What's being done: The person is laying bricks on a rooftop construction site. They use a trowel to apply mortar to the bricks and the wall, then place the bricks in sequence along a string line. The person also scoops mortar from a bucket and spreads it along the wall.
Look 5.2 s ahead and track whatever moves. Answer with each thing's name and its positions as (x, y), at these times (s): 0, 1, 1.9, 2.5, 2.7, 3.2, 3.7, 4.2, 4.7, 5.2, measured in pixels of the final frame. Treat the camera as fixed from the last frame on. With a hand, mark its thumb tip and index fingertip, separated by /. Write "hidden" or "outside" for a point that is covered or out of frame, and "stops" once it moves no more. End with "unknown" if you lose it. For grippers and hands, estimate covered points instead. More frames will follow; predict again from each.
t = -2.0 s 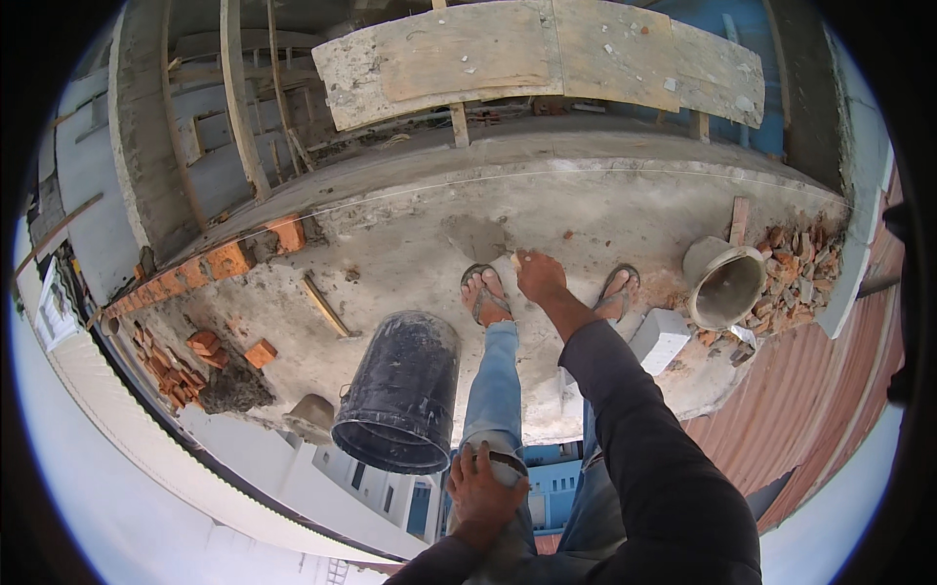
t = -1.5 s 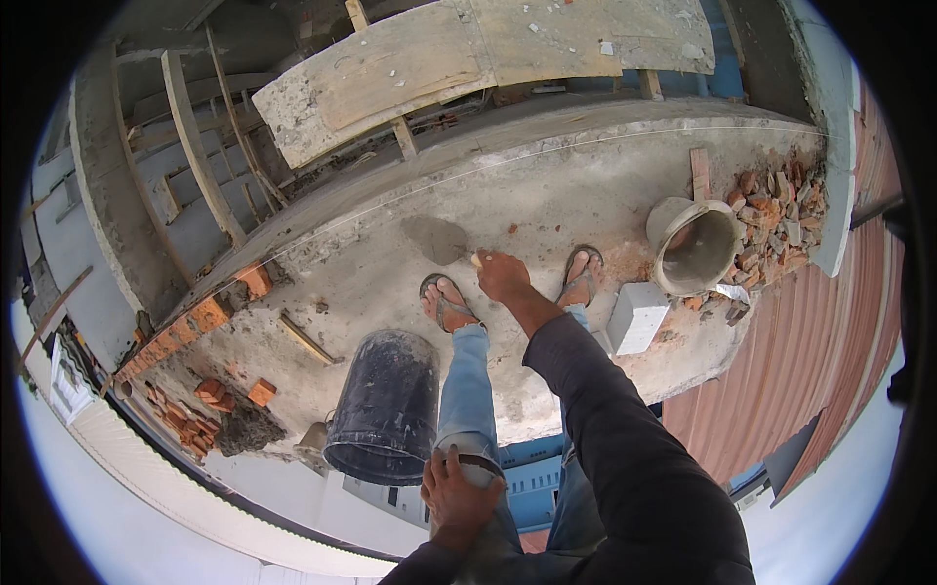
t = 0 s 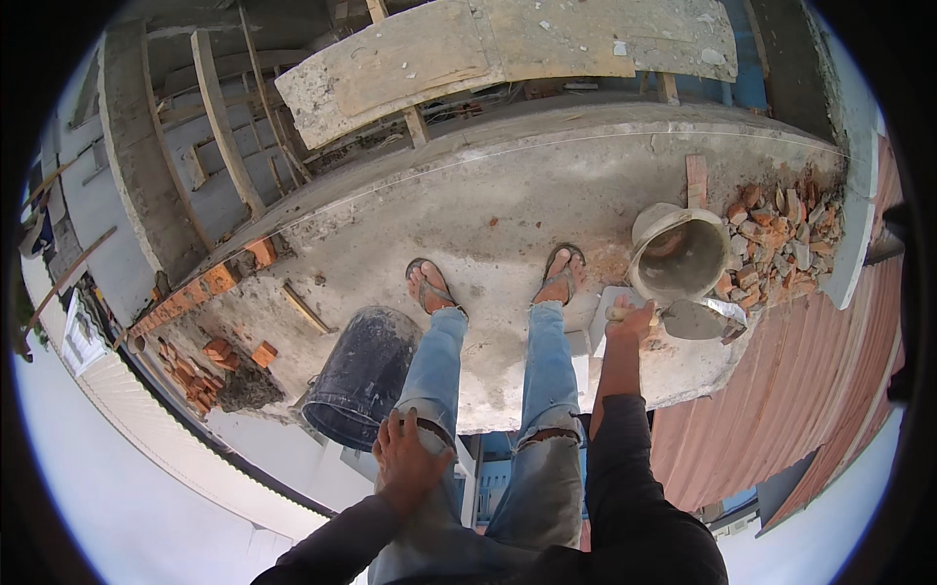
steel trowel with wooden handle: (685, 319) (420, 431) (547, 446) (546, 445) (549, 442) (564, 446) (565, 443) (564, 439) (571, 438) (568, 432)
small cement-coated bucket: (679, 256) (333, 480) (374, 377) (283, 479) (255, 430) (310, 269) (420, 268) (375, 303) (569, 213) (594, 233)
left hand: (449, 453)/(410, 412) (365, 490)/(355, 477) (377, 375)/(369, 371) (285, 501)/(278, 479) (253, 458)/(245, 436) (283, 283)/(276, 283) (372, 306)/(361, 280) (344, 310)/(316, 278) (558, 182)/(540, 135) (543, 255)/(529, 202)
right hand: (650, 295)/(640, 295) (450, 483)/(458, 465) (554, 494)/(573, 485) (549, 490)/(577, 468) (551, 488)/(579, 465) (565, 492)/(586, 477) (566, 492)/(582, 480) (569, 490)/(581, 477) (573, 490)/(581, 475) (569, 486)/(576, 469)

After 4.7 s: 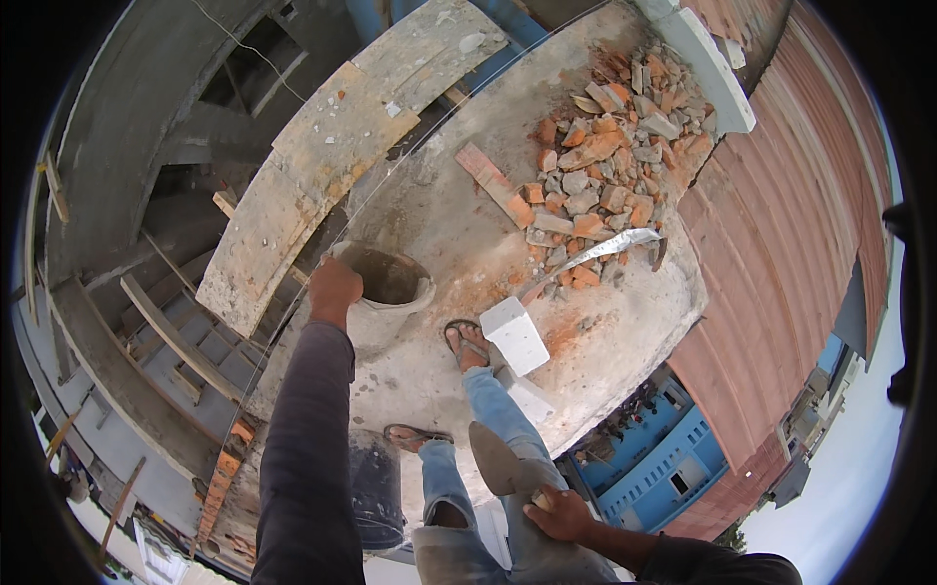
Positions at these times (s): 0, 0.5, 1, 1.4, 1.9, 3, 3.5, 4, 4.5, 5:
steel trowel with wooden handle: (501, 465) (493, 462) (500, 453) (504, 456) (516, 452) (408, 468) (368, 429) (385, 537) (381, 528) hidden
small cement-coated bucket: (381, 292) (396, 297) (403, 332) (501, 196) (405, 396) (437, 418) (437, 418) (437, 418) (437, 418) hidden
left hand: (348, 281)/(320, 257) (362, 342)/(329, 313) (370, 301)/(368, 311) (454, 204)/(440, 193) (403, 434)/(373, 436) (492, 580)/(509, 543) (497, 583)/(508, 554) outside/(513, 579) outside outside
right hand: (525, 511)/(540, 492) (519, 509)/(533, 488) (524, 503)/(533, 486) (530, 501)/(543, 480) (544, 490)/(557, 463) (457, 486)/(448, 452) (413, 429)/(422, 422) (441, 558)/(427, 536) (403, 532)/(407, 526) (393, 522)/(397, 517)

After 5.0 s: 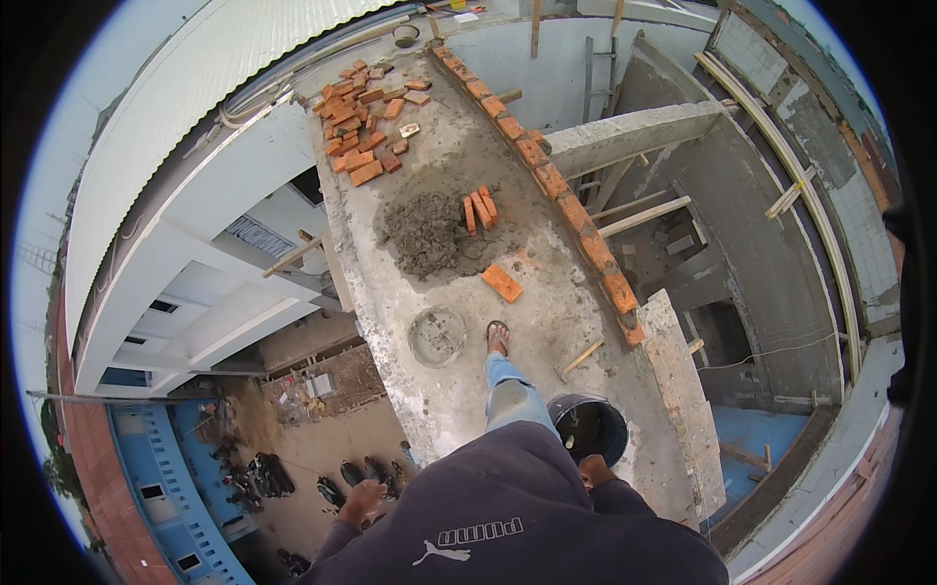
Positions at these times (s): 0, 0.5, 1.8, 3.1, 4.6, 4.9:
orange clay brick: hidden hidden (360, 116) (380, 137) (356, 156) (356, 156)
left hand: (382, 500)/(383, 493) (366, 390)/(371, 392) (285, 197)/(282, 203) (340, 166)/(338, 159) (344, 124)/(341, 109) (341, 125)/(336, 115)
right hand: (577, 466)/(576, 469) (578, 252)/(578, 251) (413, 156)/(423, 160) (381, 159)/(399, 164) (370, 155)/(379, 154) (356, 131)/(364, 125)

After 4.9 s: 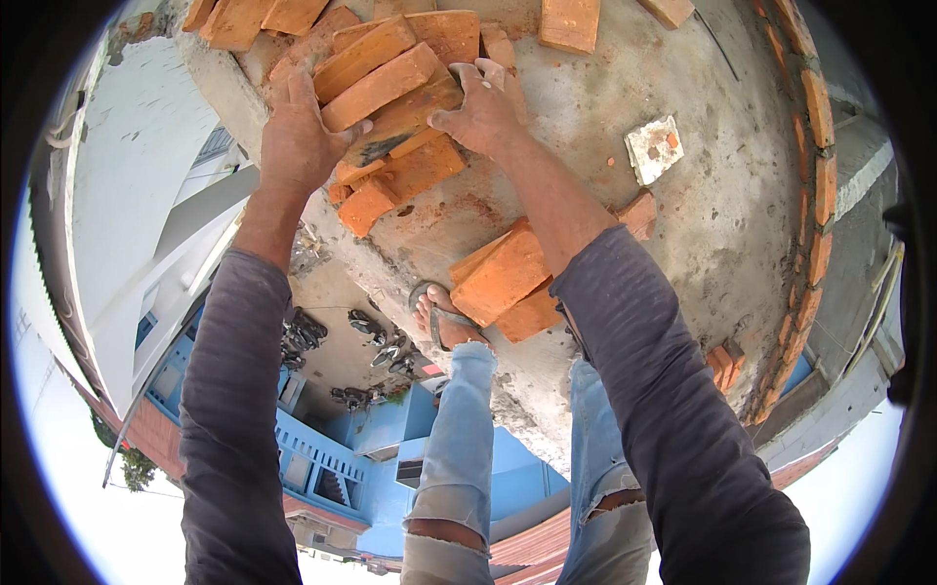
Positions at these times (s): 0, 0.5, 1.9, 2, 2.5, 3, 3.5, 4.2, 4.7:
stack of red bricks: (507, 284) (507, 284) (523, 267) (524, 264) (520, 269) (525, 266) (548, 319) hidden hidden
brick with black stain: (403, 120) (424, 144) (530, 297) (528, 297) (497, 297) (501, 308) (514, 377) hidden hidden
pitted red brick: (381, 86) (394, 128) (576, 160) (630, 243) (555, 309) (558, 309) (570, 364) (810, 569) hidden
left hand: (364, 118)/(308, 68) (401, 178)/(348, 123) (499, 317)/(473, 254) (506, 311)/(482, 251) (504, 223)/(493, 232) (497, 233)/(505, 250) (510, 279)/(508, 292) unknown
right hand: (437, 115)/(457, 71) (469, 143)/(466, 100) (582, 203)/(601, 199) (623, 293)/(620, 286) (602, 313)/(567, 292) (590, 299)/(551, 282) (612, 353)/(563, 329) (824, 550)/(834, 523) (825, 556)/(847, 523)

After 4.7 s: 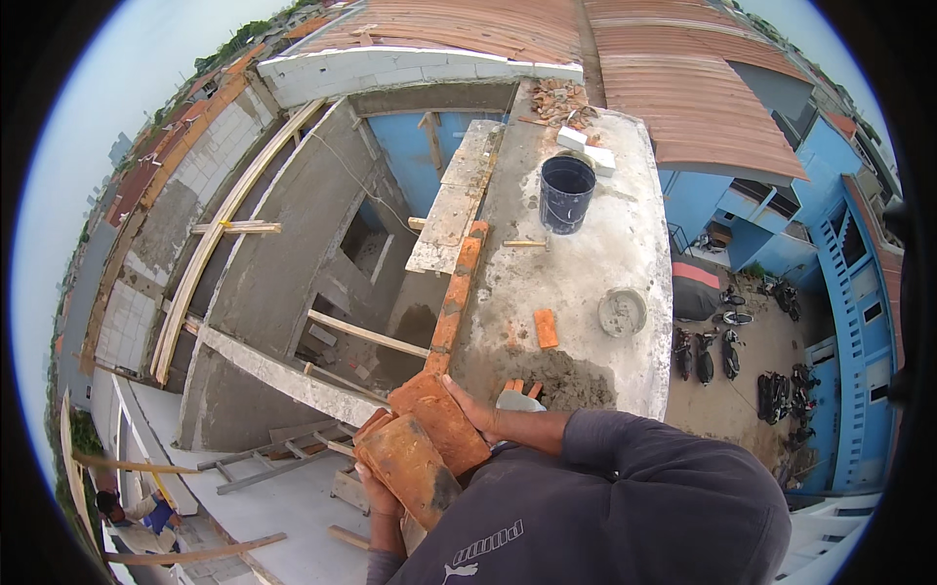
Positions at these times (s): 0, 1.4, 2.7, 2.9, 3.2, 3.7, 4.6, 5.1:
stack of red bricks: (410, 443) (525, 265) stops
brick with black stain: (410, 468) (527, 263) (516, 252) stops
pitted red brick: (442, 421) (547, 268) (544, 260) (544, 260) (544, 260) (544, 260) hidden hidden
orange clay brick: (546, 328) (546, 328) (547, 326) (544, 324) (542, 323) (548, 281) (539, 248) (540, 253)
small bunch of red bricks: (521, 389) (521, 389) (514, 396) (516, 405) (515, 404) (506, 351) (536, 250) (534, 250)
left hand: (351, 462)/(379, 433) (507, 251)/(519, 265) (533, 405)/(522, 389) (536, 411)/(527, 393) (535, 407)/(520, 394) (515, 355)/(498, 348) (536, 254)/(521, 256) (547, 293)/(527, 296)
right hand: (445, 374)/(415, 399) (559, 248)/(546, 264) (556, 340)/(557, 319) (552, 342)/(555, 314) (544, 340)/(551, 314) (551, 281)/(564, 274) (534, 273)/(543, 277) (599, 240)/(605, 251)

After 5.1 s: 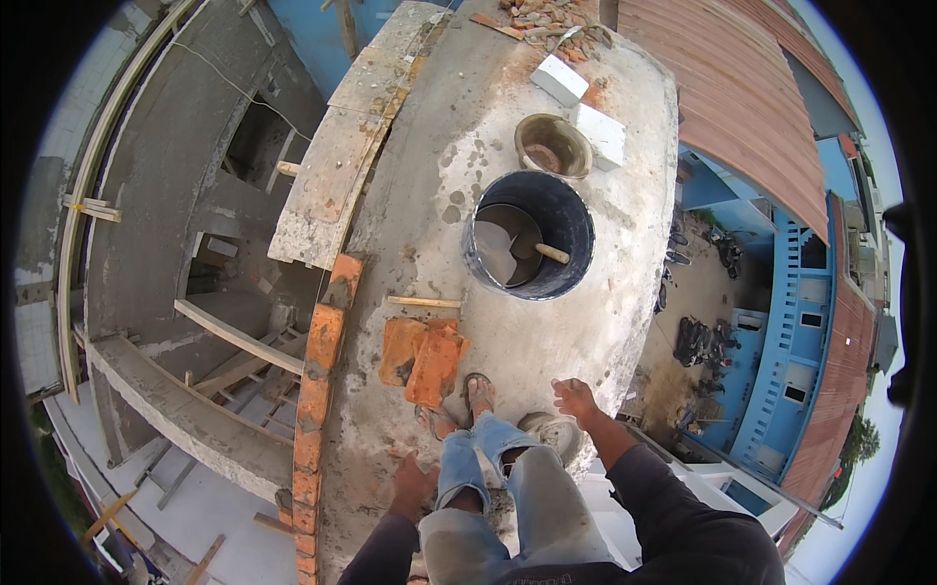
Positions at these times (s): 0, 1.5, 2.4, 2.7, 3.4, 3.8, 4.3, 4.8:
steel trowel with wooden handle: (536, 247) (536, 247) (637, 251) (671, 254) (595, 152) (565, 123) (489, 398) (424, 469)
small cement-coated bucket: (552, 148) (552, 148) (552, 148) (552, 148) (551, 152) (524, 171) (501, 445) (492, 485)
large black bucket: (529, 235) (647, 249) (630, 250) (630, 250) (630, 250) (630, 250) hidden hidden
left hand: (439, 469)/(411, 451) (582, 488)/(529, 504) (578, 447)/(574, 455) (599, 434)/(602, 433) (606, 437)/(604, 447) (593, 330)/(589, 346) (541, 428)/(537, 424) (508, 481)/(511, 471)
right hand: (551, 380)/(554, 387) (642, 285)/(630, 284) (663, 263)/(661, 249) (717, 251)/(722, 247) (576, 176)/(580, 184) (557, 160)/(560, 161) (553, 399)/(545, 393) (422, 506)/(408, 496)

